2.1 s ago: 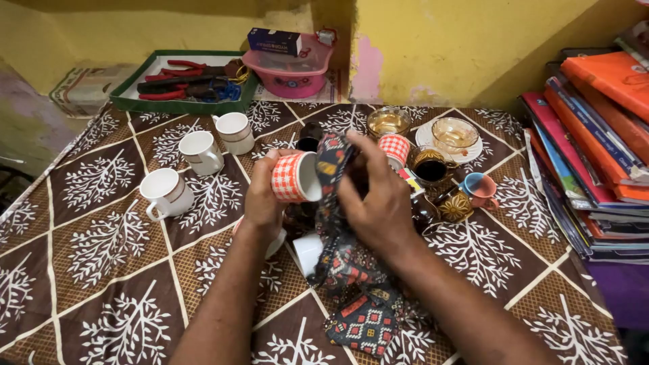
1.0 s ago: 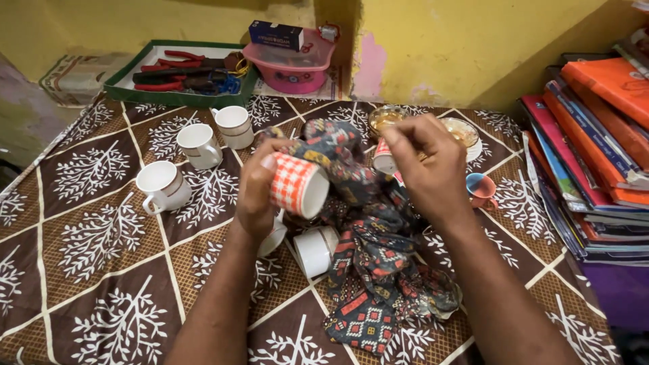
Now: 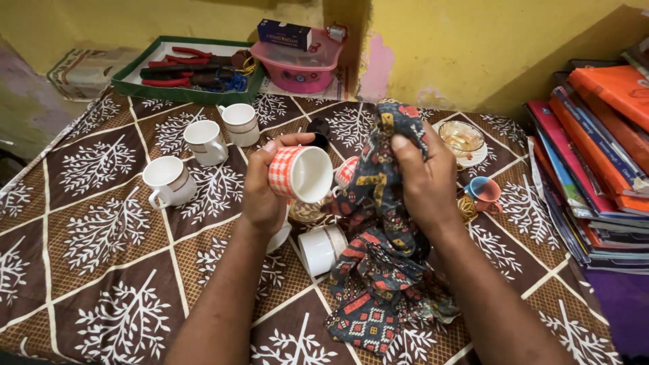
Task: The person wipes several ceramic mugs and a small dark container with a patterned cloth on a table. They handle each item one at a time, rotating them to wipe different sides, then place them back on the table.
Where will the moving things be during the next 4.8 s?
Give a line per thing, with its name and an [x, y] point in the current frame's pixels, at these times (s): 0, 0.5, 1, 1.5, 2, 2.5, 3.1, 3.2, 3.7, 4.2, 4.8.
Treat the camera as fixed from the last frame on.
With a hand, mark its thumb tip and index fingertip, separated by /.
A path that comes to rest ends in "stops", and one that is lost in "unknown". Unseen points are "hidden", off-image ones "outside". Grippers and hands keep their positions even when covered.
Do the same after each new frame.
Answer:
red-and-white checkered mug: [301, 173] [298, 176] [300, 177] [301, 176] [299, 177] [304, 185] [309, 180] [306, 182] [311, 182] [307, 179] [306, 183]
dark patterned cloth: [383, 235] [365, 267] [367, 269] [368, 263] [369, 283] [367, 286] [367, 285] [367, 286] [365, 285] [366, 289] [369, 293]
left hand: [267, 143]/[308, 137] [274, 147]/[311, 140] [276, 148]/[311, 141] [278, 148]/[310, 140] [275, 147]/[310, 146] [285, 153]/[317, 161] [283, 150]/[316, 150] [279, 146]/[315, 157] [282, 153]/[306, 155] [283, 144]/[313, 157] [279, 143]/[308, 156]
right hand: [397, 139]/[386, 122] [334, 191]/[339, 168] [335, 188]/[346, 156] [333, 184]/[356, 162] [326, 215]/[316, 172] [311, 230]/[313, 187] [325, 210]/[319, 187] [325, 207]/[316, 189] [315, 218]/[312, 176] [331, 216]/[314, 186] [334, 219]/[314, 187]

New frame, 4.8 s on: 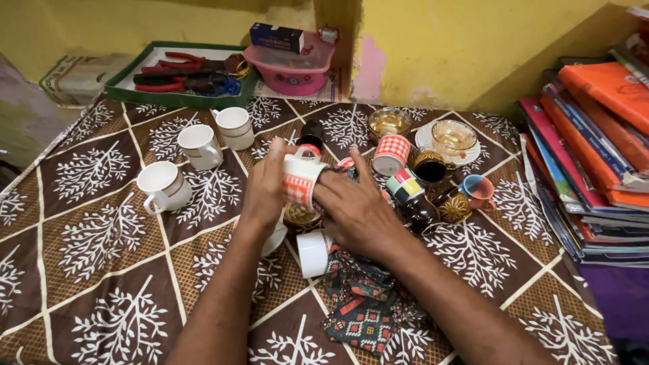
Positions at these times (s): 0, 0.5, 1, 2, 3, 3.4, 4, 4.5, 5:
red-and-white checkered mug: [302, 181] [304, 169] [307, 161] [308, 168] [307, 168] [305, 171] [301, 169] [310, 170] [302, 176]
dark patterned cloth: [365, 291] [363, 281] [359, 278] [362, 274] [359, 274] [359, 281] [361, 284] [365, 269] [361, 287]
left hand: [275, 142]/[305, 155] [277, 139]/[304, 143] [282, 124]/[310, 135] [285, 137]/[306, 141] [280, 140]/[304, 137] [277, 135]/[303, 148] [272, 133]/[305, 145] [280, 143]/[303, 138] [270, 137]/[303, 142]
right hand: [330, 217]/[310, 185] [323, 209]/[312, 173] [325, 193]/[314, 170] [327, 196]/[313, 167] [331, 195]/[315, 166] [326, 196]/[311, 173] [327, 191]/[312, 170] [329, 192]/[313, 166] [324, 194]/[308, 176]

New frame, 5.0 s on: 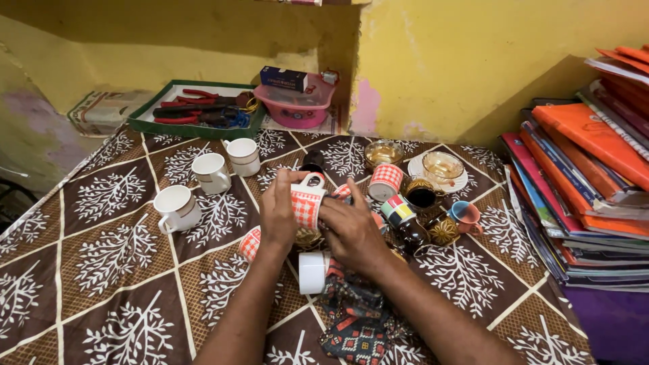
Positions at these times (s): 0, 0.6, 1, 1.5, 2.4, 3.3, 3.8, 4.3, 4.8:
red-and-white checkered mug: [306, 206] [306, 206] [310, 207] [313, 209] [309, 211] [297, 204] [280, 195] stops
dark patterned cloth: [359, 309] [358, 312] [359, 299] [357, 312] [360, 297] [358, 282] [361, 267] [362, 267] [356, 261]
left hand: [280, 171]/[308, 176] [281, 176]/[305, 175] [284, 178]/[309, 178] [287, 181]/[309, 179] [282, 181]/[307, 180] [263, 175]/[297, 173] [243, 168]/[277, 165] [245, 170]/[282, 167] [234, 167]/[276, 166]
right hand: [326, 222]/[312, 206] [325, 227]/[319, 201] [322, 218]/[316, 205] [331, 225]/[327, 205] [324, 221]/[317, 209] [333, 210]/[323, 205] [350, 185]/[347, 178] [355, 181]/[355, 170] [347, 187]/[348, 173]

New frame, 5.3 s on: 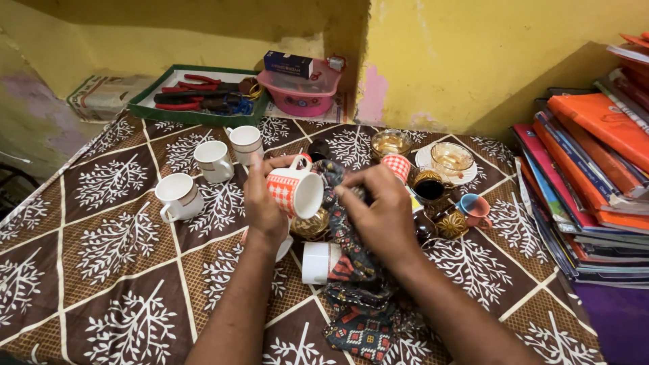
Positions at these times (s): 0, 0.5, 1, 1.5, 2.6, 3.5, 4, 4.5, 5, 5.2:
red-and-white checkered mug: [295, 192] [324, 219] [309, 212] [302, 199] [308, 202] [301, 199] [301, 198] [292, 197] [305, 201] [307, 202]
dark patterned cloth: [360, 274] [371, 276] [372, 270] [360, 270] [356, 287] [355, 295] [357, 293] [363, 296] stops
left hand: [251, 157]/[293, 159] [308, 168]/[340, 195] [282, 158]/[322, 180] [272, 157]/[313, 167] [280, 164]/[317, 173] [274, 163]/[309, 171] [269, 161]/[303, 169] [265, 163]/[298, 168] [277, 166]/[307, 171] [278, 169]/[308, 172]
right hand: [341, 191]/[350, 186] [358, 179]/[356, 171] [354, 190]/[354, 191] [342, 196]/[335, 202] [334, 207]/[347, 195] [321, 227]/[325, 211] [327, 225]/[323, 209] [332, 232]/[317, 206] [335, 213]/[328, 196] [333, 224]/[325, 202]

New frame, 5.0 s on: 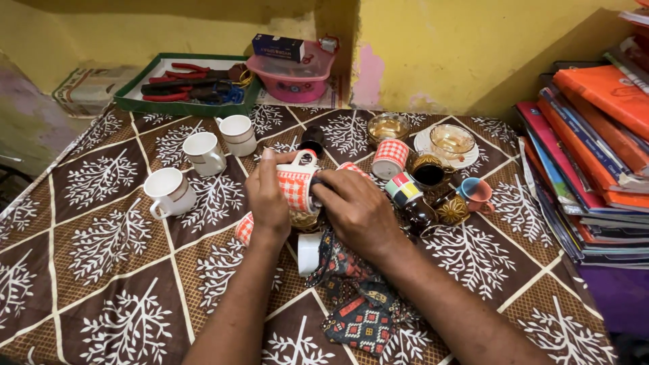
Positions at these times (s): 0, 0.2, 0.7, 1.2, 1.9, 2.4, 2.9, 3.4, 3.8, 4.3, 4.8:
red-and-white checkered mug: [296, 188] [298, 189] [293, 187] [284, 181] [287, 180] [303, 186] [309, 181] [314, 179] [313, 180] [314, 189] [319, 175]
dark patterned cloth: [359, 284] [357, 284] [362, 271] [361, 256] [347, 238] [353, 248] stops
left hand: [265, 152]/[297, 156] [265, 156]/[298, 157] [255, 158]/[291, 152] [246, 155]/[280, 148] [247, 151]/[282, 146] [271, 153]/[303, 152] [288, 154]/[314, 173] [285, 157]/[312, 154] [287, 156]/[311, 153] [302, 158]/[320, 159] [304, 157]/[318, 146]
right hand: [327, 200]/[318, 182] [325, 211]/[316, 188] [328, 198]/[317, 190] [344, 180]/[335, 170] [338, 175]/[335, 152] [328, 189]/[337, 161] [339, 189]/[350, 167] [341, 184]/[352, 170] [342, 185]/[348, 171] [346, 186]/[358, 171] [345, 180]/[360, 171]

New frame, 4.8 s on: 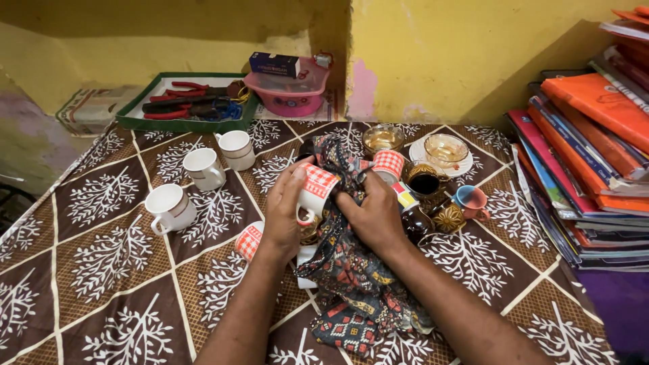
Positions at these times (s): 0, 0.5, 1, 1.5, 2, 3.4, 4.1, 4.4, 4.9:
left hand: [300, 172]/[313, 161] [295, 172]/[309, 164] [290, 169]/[309, 179] [292, 171]/[312, 175] [287, 174]/[302, 165] [298, 183]/[298, 161] [301, 184]/[302, 157] [293, 171]/[310, 166] [283, 179]/[292, 160]
right hand: [341, 193]/[355, 184] [338, 198]/[342, 186] [339, 202]/[350, 192] [342, 202]/[351, 189] [337, 198]/[346, 190] [338, 192]/[332, 198] [341, 190]/[331, 195] [343, 196]/[348, 198] [336, 193]/[322, 204]

